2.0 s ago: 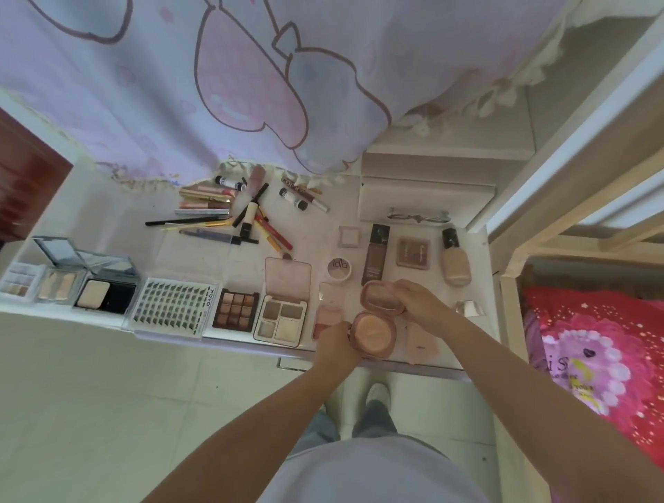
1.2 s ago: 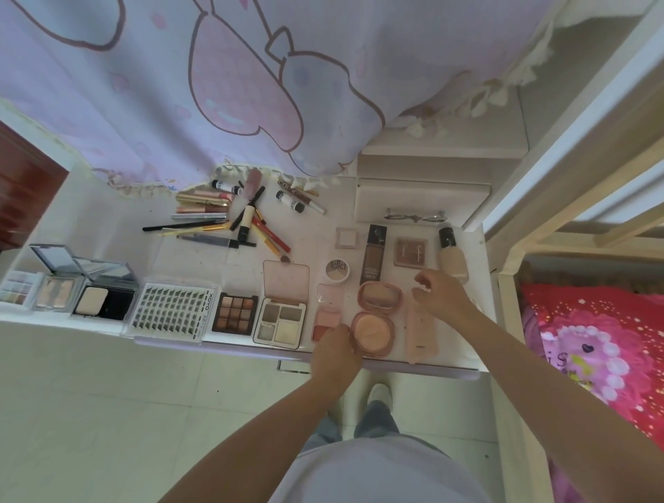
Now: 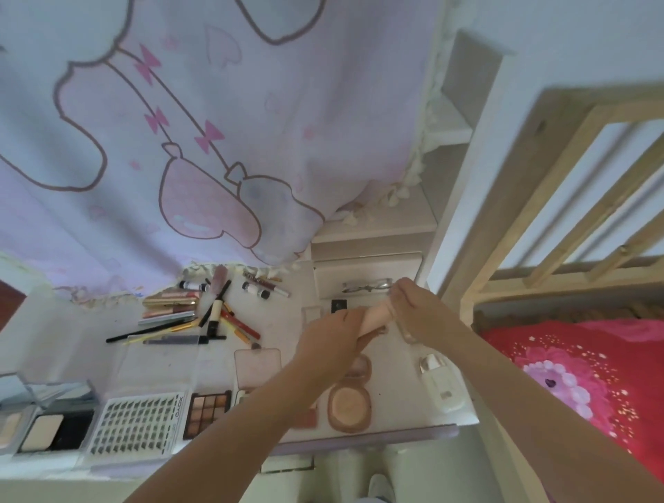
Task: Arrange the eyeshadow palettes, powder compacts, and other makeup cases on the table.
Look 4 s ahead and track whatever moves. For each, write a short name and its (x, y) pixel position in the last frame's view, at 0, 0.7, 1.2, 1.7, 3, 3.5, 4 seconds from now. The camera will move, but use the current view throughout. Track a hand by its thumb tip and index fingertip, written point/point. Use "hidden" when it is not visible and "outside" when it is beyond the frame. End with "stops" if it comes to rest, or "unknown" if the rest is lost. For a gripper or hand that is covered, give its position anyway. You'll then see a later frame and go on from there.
peach cosmetic tube: (371, 319) (341, 315) (363, 370) (411, 368) (456, 369) stops
white bottle with metallic cap: (442, 384) (442, 384) (442, 384) (442, 384) (443, 378) (449, 345) (481, 342)
left hand: (383, 330)/(368, 306) (353, 317)/(351, 323) (377, 386)/(371, 363) (400, 397)/(379, 381) (455, 403)/(410, 372) (457, 356)/(422, 333) (456, 338)/(472, 346)
right hand: (390, 283)/(389, 303) (377, 303)/(373, 287) (392, 353)/(381, 336) (389, 349)/(371, 347) (428, 354)/(431, 356) (425, 313)/(438, 325) (464, 313)/(446, 319)

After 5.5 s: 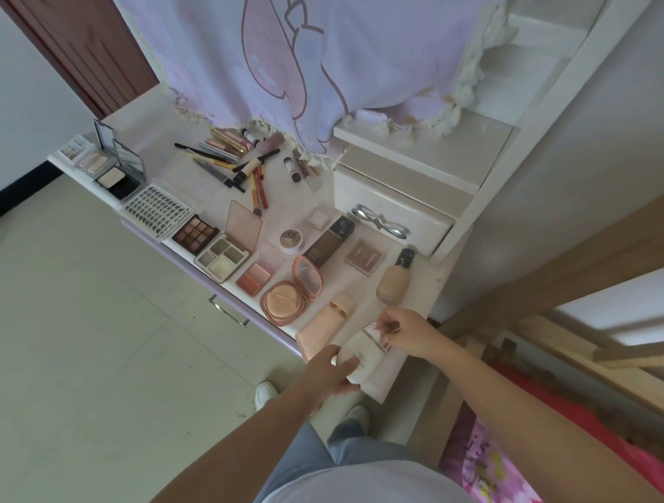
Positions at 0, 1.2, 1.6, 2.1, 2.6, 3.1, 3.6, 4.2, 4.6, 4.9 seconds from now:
beige foundation bottle with black cap: (395, 279) (394, 281) (383, 285) (364, 265) (388, 214) (389, 186) (387, 193) (390, 208) (395, 239) (404, 250)
left hand: (359, 357)/(355, 354) (338, 338)/(328, 327) (355, 323)/(339, 296) (350, 293)/(352, 260) (371, 242)/(377, 217) (381, 210)/(397, 181) (377, 244)/(374, 189) (378, 246)/(379, 196) (369, 280)/(381, 229) (398, 269)/(406, 235)
right hand: (386, 337)/(377, 333) (393, 272)/(415, 264) (378, 290)/(388, 293) (364, 273)/(366, 269) (441, 185)/(431, 218) (431, 157)/(421, 181) (417, 188)/(411, 191) (415, 211)/(422, 181) (425, 259)/(413, 242) (439, 273)/(430, 264)

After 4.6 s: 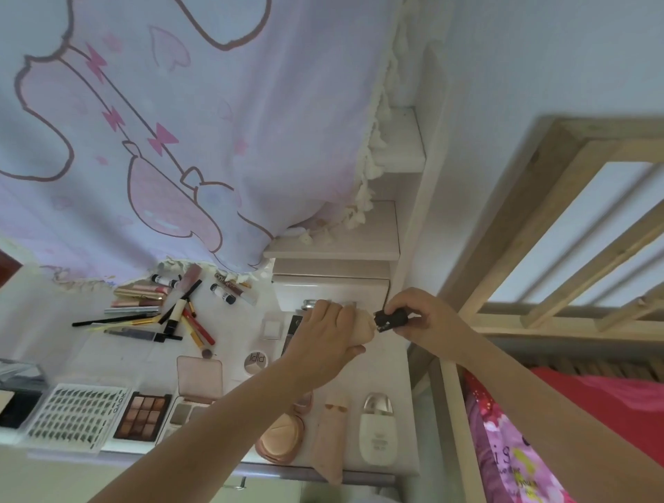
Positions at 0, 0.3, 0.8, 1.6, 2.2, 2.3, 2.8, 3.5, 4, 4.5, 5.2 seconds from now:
small square pink eyeshadow palette: (332, 344) (332, 344) (332, 344) (332, 344) (332, 344) (332, 342) (319, 353) (302, 287) (321, 276) (310, 286) (308, 315)
left hand: (357, 368)/(347, 319) (377, 346)/(366, 313) (375, 342)/(371, 320) (374, 341)/(376, 320) (314, 360)/(317, 335) (299, 359)/(303, 340) (284, 369)/(286, 346) (293, 314)/(289, 267) (294, 287)/(298, 268) (294, 303)/(285, 283) (298, 340)/(294, 306)
right hand: (394, 328)/(383, 323) (409, 333)/(405, 334) (402, 325)/(393, 305) (402, 415)/(402, 388) (342, 370)/(347, 356) (330, 361)/(333, 330) (314, 367)/(312, 347) (318, 303)/(308, 271) (339, 273)/(329, 274) (307, 309)/(302, 285) (312, 298)/(304, 294)

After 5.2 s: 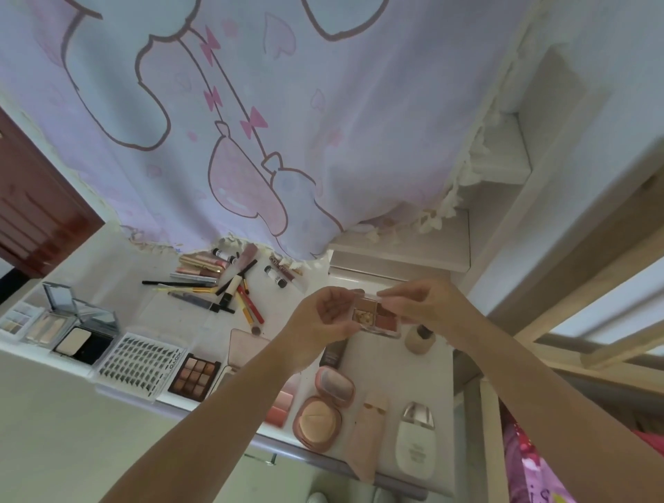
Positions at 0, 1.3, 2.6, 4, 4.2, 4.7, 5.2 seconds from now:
small square pink eyeshadow palette: (375, 316) (376, 356) (371, 360) stops
brown rectangular foundation bottle: (333, 353) (341, 335) (294, 280) (314, 292) (332, 296) (341, 304) (329, 309)
left hand: (357, 338)/(357, 304) (347, 350)/(332, 335) (299, 292)/(298, 262) (311, 319)/(321, 295) (330, 326)/(339, 306) (350, 330)/(348, 321) (297, 360)/(315, 333)
right hand: (380, 299)/(370, 294) (400, 330)/(388, 330) (324, 256)/(315, 275) (333, 288)/(342, 275) (347, 297)/(357, 283) (352, 309)/(353, 288) (340, 321)/(348, 293)

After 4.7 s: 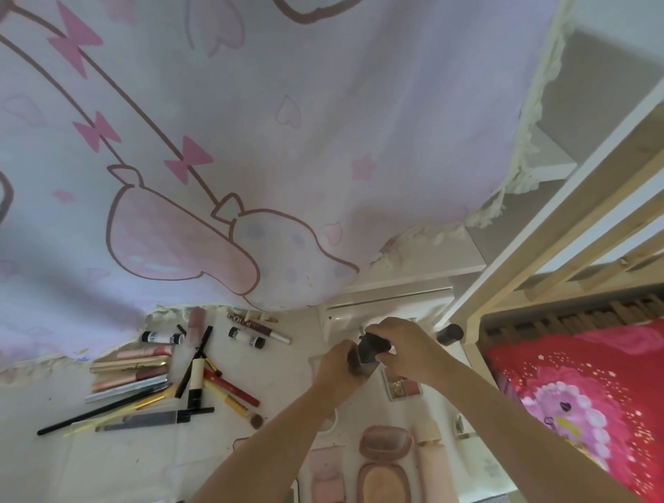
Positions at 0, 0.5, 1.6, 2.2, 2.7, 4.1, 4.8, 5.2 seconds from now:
brown rectangular foundation bottle: (366, 352) (364, 364) (365, 371) stops
small round concealer pot: (329, 421) (322, 421) (341, 361) (354, 377) (318, 379) (301, 382) (301, 411) (308, 415)
round clear lid with lettering: (329, 419) (322, 419) (349, 361) (362, 378) (325, 379) (313, 386) (341, 415) (346, 412)
left hand: (368, 367)/(364, 359) (325, 432)/(324, 386) (355, 367)/(346, 320) (343, 339)/(336, 358) (309, 377)/(306, 345) (290, 352)/(310, 390) (305, 383)/(303, 415) (297, 383)/(297, 411)
right hand: (372, 348)/(359, 322) (362, 367)/(353, 329) (348, 328)/(337, 351) (363, 331)/(354, 380) (322, 331)/(313, 383) (305, 389)/(303, 355) (335, 425)/(334, 393) (355, 413)/(342, 393)

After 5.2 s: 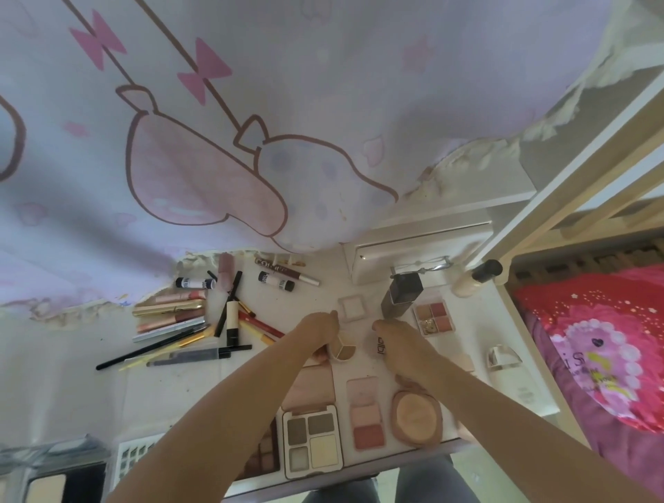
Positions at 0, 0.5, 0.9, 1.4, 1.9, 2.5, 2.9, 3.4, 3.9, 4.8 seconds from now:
small clear square case with white powder: (353, 308) (348, 306) (328, 306) (338, 280) (366, 288) (392, 314) (386, 310) (389, 318) (337, 306) (344, 321)
left hand: (329, 320)/(331, 345) (311, 318)/(302, 323) (309, 292)/(315, 294) (320, 276)/(325, 261) (350, 303)/(355, 272) (392, 353)/(393, 286) (358, 291)/(378, 289) (378, 343)/(383, 300) (324, 320)/(321, 296) (317, 315)/(323, 310)
right hand: (388, 347)/(374, 329) (351, 312)/(346, 302) (335, 316)/(328, 290) (345, 305)/(339, 262) (368, 303)/(381, 304) (392, 332)/(384, 314) (395, 331)/(405, 326) (395, 313)/(405, 321) (362, 272)/(367, 293) (356, 299)/(355, 300)

